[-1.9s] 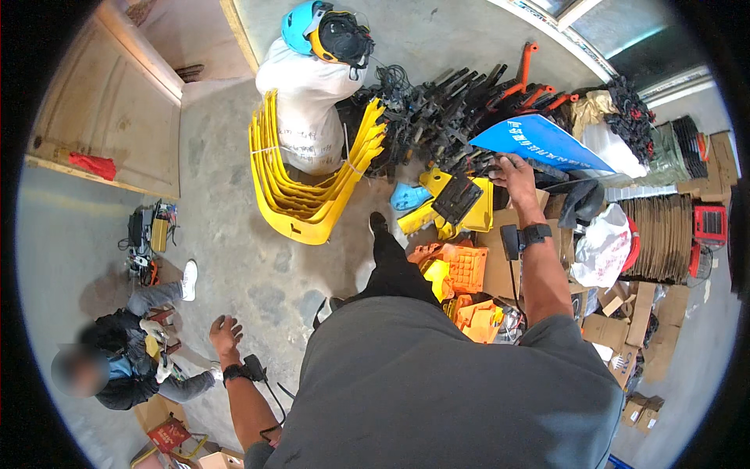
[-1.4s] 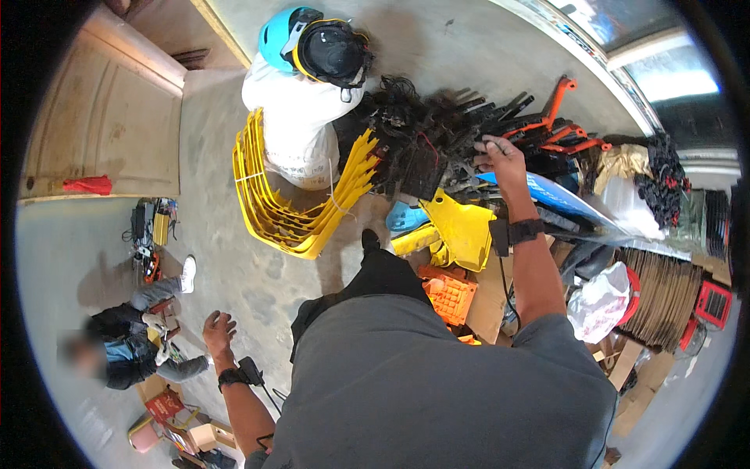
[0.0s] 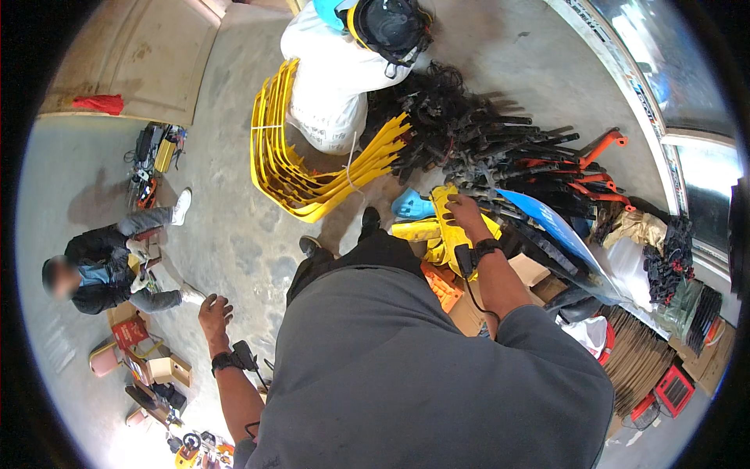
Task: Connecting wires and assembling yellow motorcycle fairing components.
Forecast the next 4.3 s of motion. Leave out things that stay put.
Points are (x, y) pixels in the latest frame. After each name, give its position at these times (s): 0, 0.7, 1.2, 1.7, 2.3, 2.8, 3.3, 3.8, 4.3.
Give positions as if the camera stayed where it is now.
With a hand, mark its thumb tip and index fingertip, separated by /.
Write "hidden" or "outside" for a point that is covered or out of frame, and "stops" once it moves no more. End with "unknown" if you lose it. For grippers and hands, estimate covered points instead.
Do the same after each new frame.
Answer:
left hand: (220, 298)/(216, 295) (221, 299)/(216, 295) (224, 297)/(219, 293) (193, 258)/(193, 251) (207, 256)/(209, 248) (261, 310)/(262, 298) (332, 355)/(334, 343) (374, 368)/(373, 355) (358, 378)/(353, 368)
right hand: (448, 204)/(447, 198) (447, 208)/(446, 201) (448, 204)/(448, 198) (422, 273)/(424, 266) (347, 379)/(352, 372) (336, 420)/(338, 415) (323, 432)/(323, 428) (369, 448)/(368, 444) (432, 432)/(432, 427)

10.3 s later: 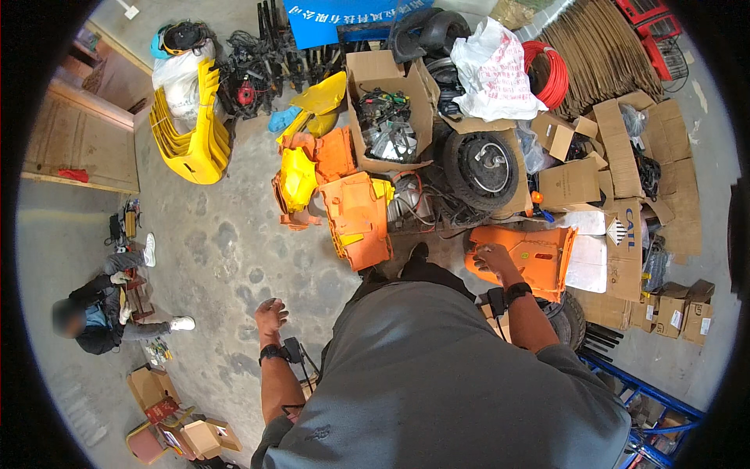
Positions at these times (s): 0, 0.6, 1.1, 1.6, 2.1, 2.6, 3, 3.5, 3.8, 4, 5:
black hub motor wheel with cable: (482, 170) (482, 170) (482, 170) (482, 170) (482, 170) (481, 166) (480, 169) (483, 164) (484, 165) (487, 163) (494, 154)
left hand: (278, 301)/(275, 299) (276, 297)/(275, 295) (316, 302)/(312, 302) (349, 312)/(343, 313) (360, 328)/(353, 329) (378, 364)/(374, 368) (393, 374)/(387, 377) (378, 355)/(375, 356) (362, 342)/(359, 343) (356, 338)/(351, 339) (358, 372)/(350, 374)
right hand: (479, 252)/(477, 253) (482, 256)/(480, 257) (501, 234)/(498, 237) (512, 204)/(509, 208) (501, 203)/(498, 201) (472, 188)/(472, 180) (462, 178)/(465, 169) (485, 177)/(486, 174) (495, 210)/(494, 210) (487, 221)/(485, 222) (491, 112)/(490, 108)

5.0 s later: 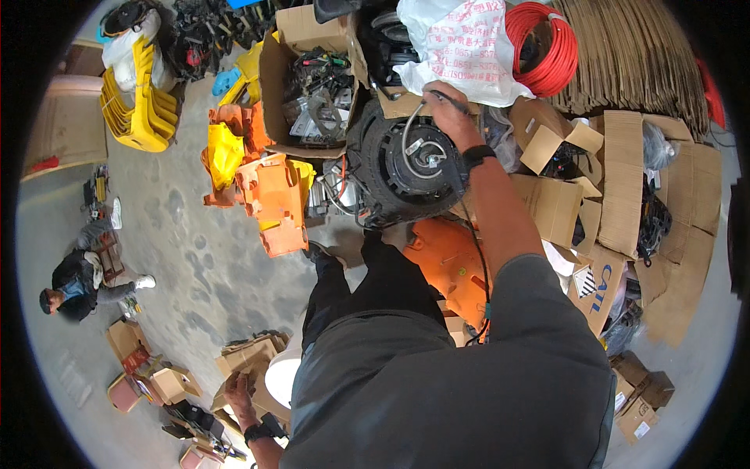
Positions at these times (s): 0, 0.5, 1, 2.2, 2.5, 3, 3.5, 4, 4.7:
left hand: (239, 375)/(238, 372) (237, 370)/(235, 367) (234, 366)/(231, 363) (242, 370)/(239, 367) (252, 367)/(248, 363) (258, 358)/(258, 358) (252, 345)/(249, 342) (219, 330)/(221, 327) (198, 331)/(200, 327)
right hand: (425, 95)/(427, 89) (472, 161)/(467, 151) (424, 218)/(426, 216) (439, 196)/(442, 188) (427, 201)/(430, 187) (455, 200)/(453, 191) (419, 202)/(416, 203) (402, 237)/(402, 233) (345, 275)/(348, 269)

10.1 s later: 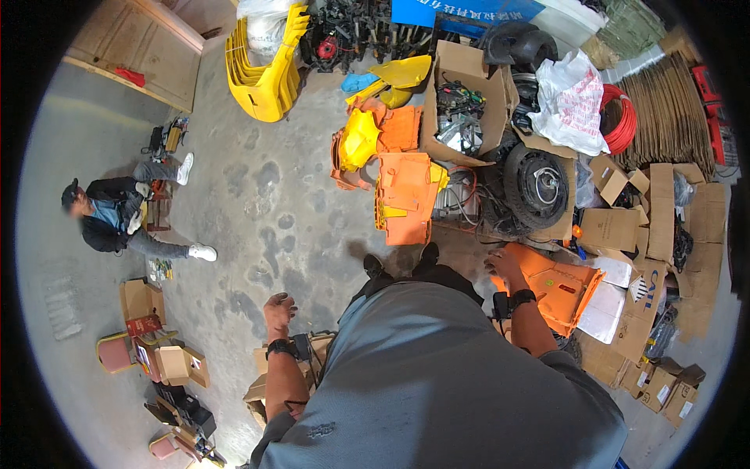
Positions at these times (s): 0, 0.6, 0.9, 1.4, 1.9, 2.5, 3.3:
left hand: (290, 299)/(287, 295) (288, 297)/(285, 292) (288, 294)/(284, 289) (284, 298)/(281, 294) (246, 281)/(247, 278) (224, 275)/(226, 273) (208, 240)/(209, 240)
right hand: (489, 257)/(487, 255) (489, 253)/(488, 252) (489, 252)/(487, 250) (488, 246)/(486, 246) (430, 235)/(432, 234) (409, 217)/(411, 218) (389, 172)/(391, 173)

